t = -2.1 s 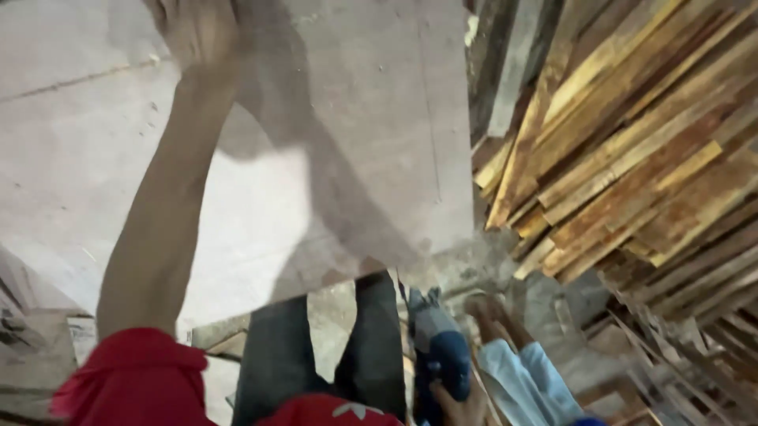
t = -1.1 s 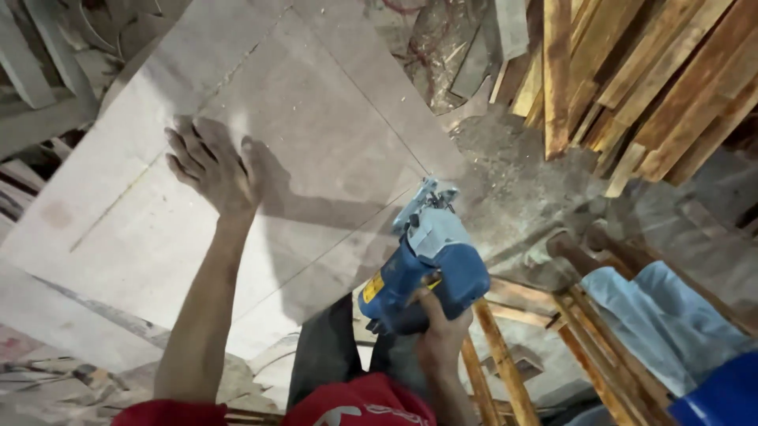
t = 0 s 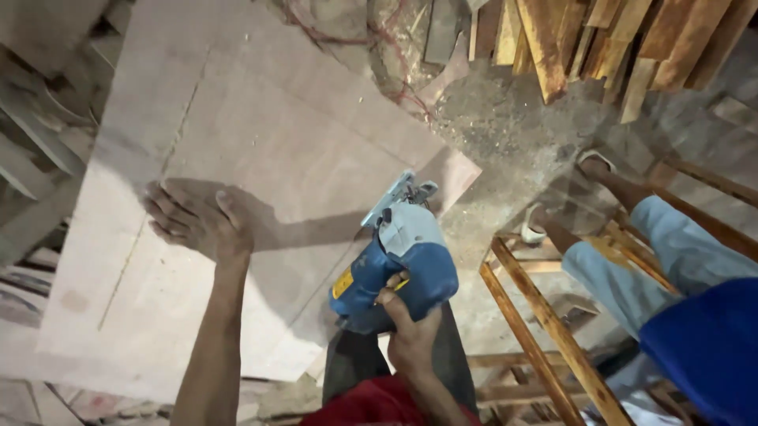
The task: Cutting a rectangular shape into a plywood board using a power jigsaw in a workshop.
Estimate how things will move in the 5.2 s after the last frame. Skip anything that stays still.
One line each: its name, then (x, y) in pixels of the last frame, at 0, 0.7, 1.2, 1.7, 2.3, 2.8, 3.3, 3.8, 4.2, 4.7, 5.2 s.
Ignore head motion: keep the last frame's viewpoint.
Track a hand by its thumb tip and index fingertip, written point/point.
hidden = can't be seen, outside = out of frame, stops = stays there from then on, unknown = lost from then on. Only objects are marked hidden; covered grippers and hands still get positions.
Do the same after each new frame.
blue power jigsaw: (398, 258) (403, 252) (435, 246) (407, 251) (427, 245) (456, 229) (457, 220) (457, 217) (452, 208) (438, 195) (423, 181)
plywood board with reddish spots: (243, 201) (238, 212) (225, 216) (219, 229) (219, 229) (223, 232) (219, 231) (217, 254) stops
left hand: (219, 190)/(163, 182) (222, 193)/(166, 183) (228, 187)/(170, 175) (222, 199)/(167, 187) (226, 196)/(173, 185) (227, 192)/(177, 184) (224, 188)/(172, 176) (235, 190)/(183, 173) (236, 190)/(182, 177) (245, 182)/(185, 170) (241, 182)/(184, 171)
right hand: (392, 292)/(405, 277) (407, 275)/(417, 256) (441, 278)/(442, 266) (414, 275)/(423, 259) (436, 274)/(439, 262) (466, 260)/(467, 256) (477, 255)/(478, 241) (476, 252)/(475, 241) (473, 241)/(469, 232) (462, 226)/(454, 211) (447, 209)/(434, 185)

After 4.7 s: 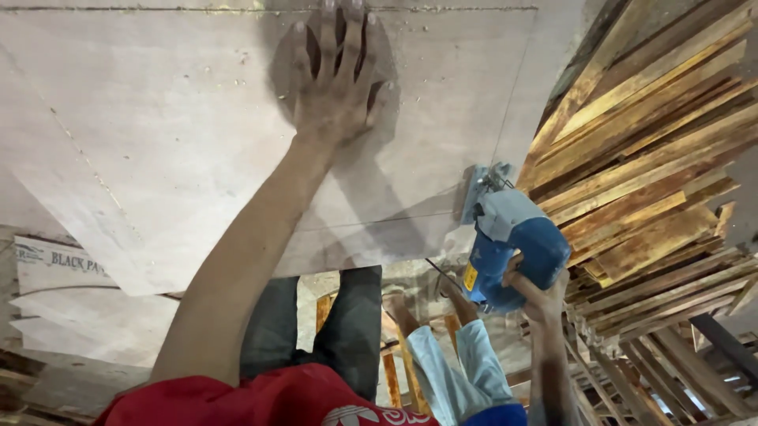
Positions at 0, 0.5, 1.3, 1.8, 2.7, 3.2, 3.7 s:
blue power jigsaw: (513, 240) (525, 227) (546, 193) (570, 170) (593, 132) (598, 108) (606, 84)
plywood board with reddish spots: (290, 124) (300, 125) (306, 120) (320, 108) (341, 94) (335, 94) (339, 87)
left hand: (388, 86)/(368, 22) (393, 85)/(373, 25) (368, 84)/(352, 19) (83, 62)/(4, 67) (121, 41)/(60, 55) (126, 35)/(57, 40) (123, 28)/(58, 33)
right hand: (512, 276)/(515, 260) (526, 260)/(531, 236) (555, 222)/(558, 195) (578, 196)/(583, 172) (604, 163)/(611, 139) (615, 132)/(616, 104) (624, 101)/(630, 79)

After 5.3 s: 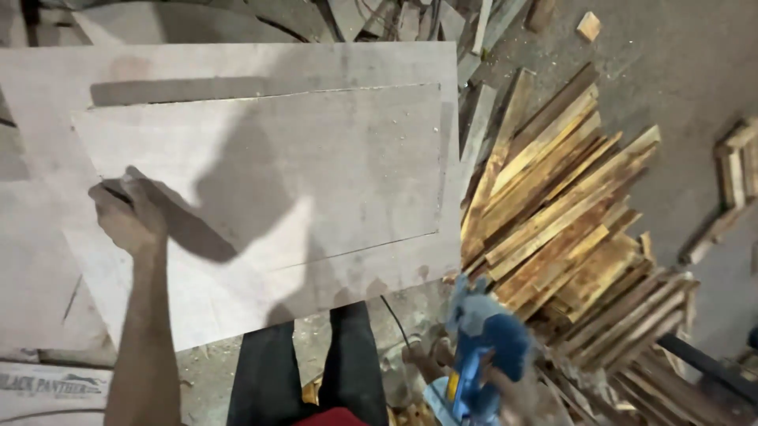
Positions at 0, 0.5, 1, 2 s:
blue power jigsaw: (486, 346) (463, 358) (454, 316) (445, 318)
plywood board with reddish spots: (278, 189) (278, 189) (278, 189) (285, 159)
rectangular plywood cutout: (278, 178) (141, 148) outside outside
right hand: (489, 372)/(489, 361) (462, 353)/(465, 345) (468, 338)/(472, 333) (447, 345)/(454, 335)

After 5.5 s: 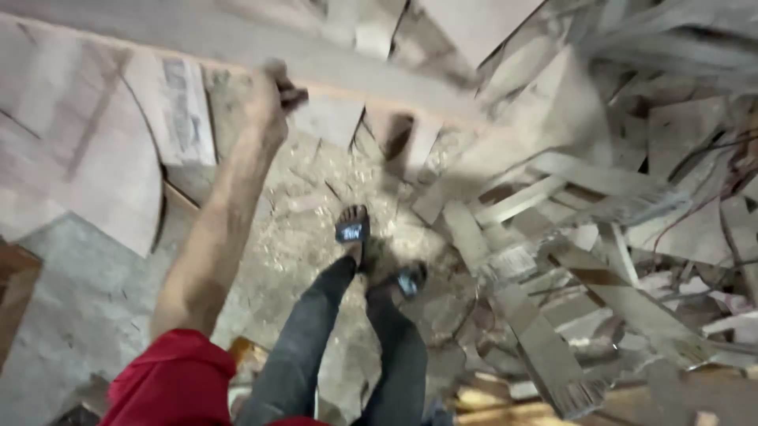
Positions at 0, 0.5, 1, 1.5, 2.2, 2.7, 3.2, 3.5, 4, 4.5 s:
plywood board with brown streak: (237, 53) (405, 120) (615, 235) (648, 257) (653, 325) (670, 330) (671, 334) (664, 332) (654, 339) (659, 342)
left hand: (279, 70)/(286, 78) (350, 137)/(358, 126) (527, 345)/(527, 335) (533, 330)/(544, 310) (644, 333)/(681, 316) (656, 338)/(691, 314) (662, 337)/(695, 312) (652, 337)/(686, 313) (649, 351)/(671, 324) (655, 359)/(673, 332)

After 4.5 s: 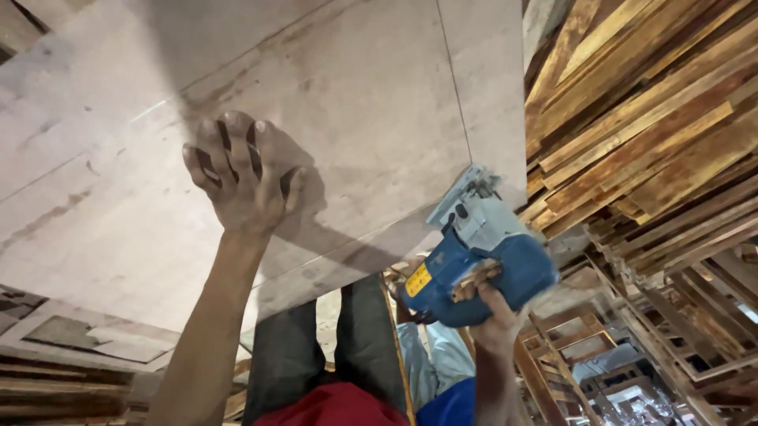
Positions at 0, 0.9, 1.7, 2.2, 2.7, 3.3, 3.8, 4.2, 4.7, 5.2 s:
blue power jigsaw: (483, 253) (505, 242) (506, 223) (503, 211) (505, 196) (506, 170) (506, 148) (506, 119) (500, 82) (497, 63)
plywood board with brown streak: (267, 160) (238, 170) (233, 182) (229, 168) (240, 164) (228, 168) (232, 166) (227, 164) (226, 162) (234, 163)
left hand: (299, 165)/(260, 124) (297, 160)/(257, 122) (300, 156)/(262, 115) (300, 151)/(265, 108) (307, 156)/(279, 107) (312, 153)/(283, 108) (311, 147)/(289, 105) (308, 143)/(283, 99) stops
right hand: (486, 290)/(491, 271) (511, 278)/(512, 269) (510, 261)/(512, 246) (512, 248)/(510, 235) (514, 231)/(516, 211) (517, 201)/(517, 184) (523, 182)/(520, 153) (521, 147)/(519, 121) (513, 110)/(516, 82) (508, 86)/(513, 57)

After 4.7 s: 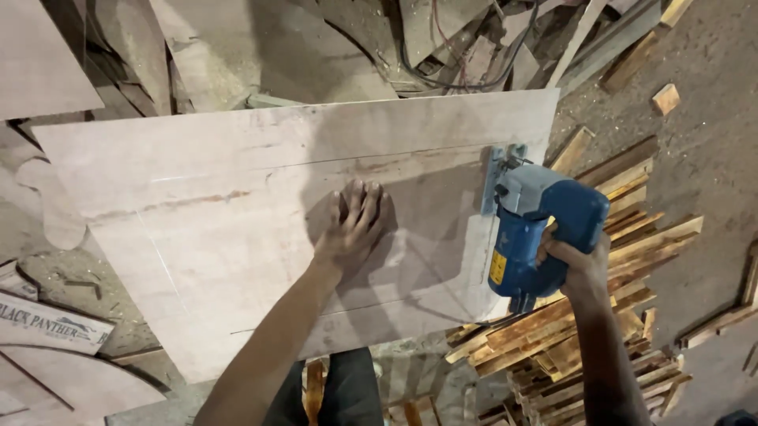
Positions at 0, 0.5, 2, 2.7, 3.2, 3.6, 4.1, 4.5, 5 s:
blue power jigsaw: (542, 227) (546, 216) (580, 159) (571, 159) (565, 139) (558, 146) (559, 253) (492, 344) (477, 355)
plywood board with brown streak: (320, 231) (323, 233) (329, 230) (333, 225) (310, 237) (310, 213) (306, 145) (377, 171) (403, 171)
left hand: (383, 233)/(383, 196) (382, 232)/(383, 199) (402, 225)/(397, 192) (399, 222)/(404, 187) (373, 236)/(354, 212) (363, 336)/(365, 328) (215, 232)/(220, 239) (223, 177)/(227, 194) (245, 174)/(229, 181)
right hand: (550, 245)/(553, 230) (552, 230)/(556, 216) (634, 200)/(626, 173) (619, 191)/(603, 161) (620, 168)/(600, 134) (600, 172)/(591, 137) (567, 283)/(568, 256) (497, 376)/(495, 358) (486, 389)/(488, 382)

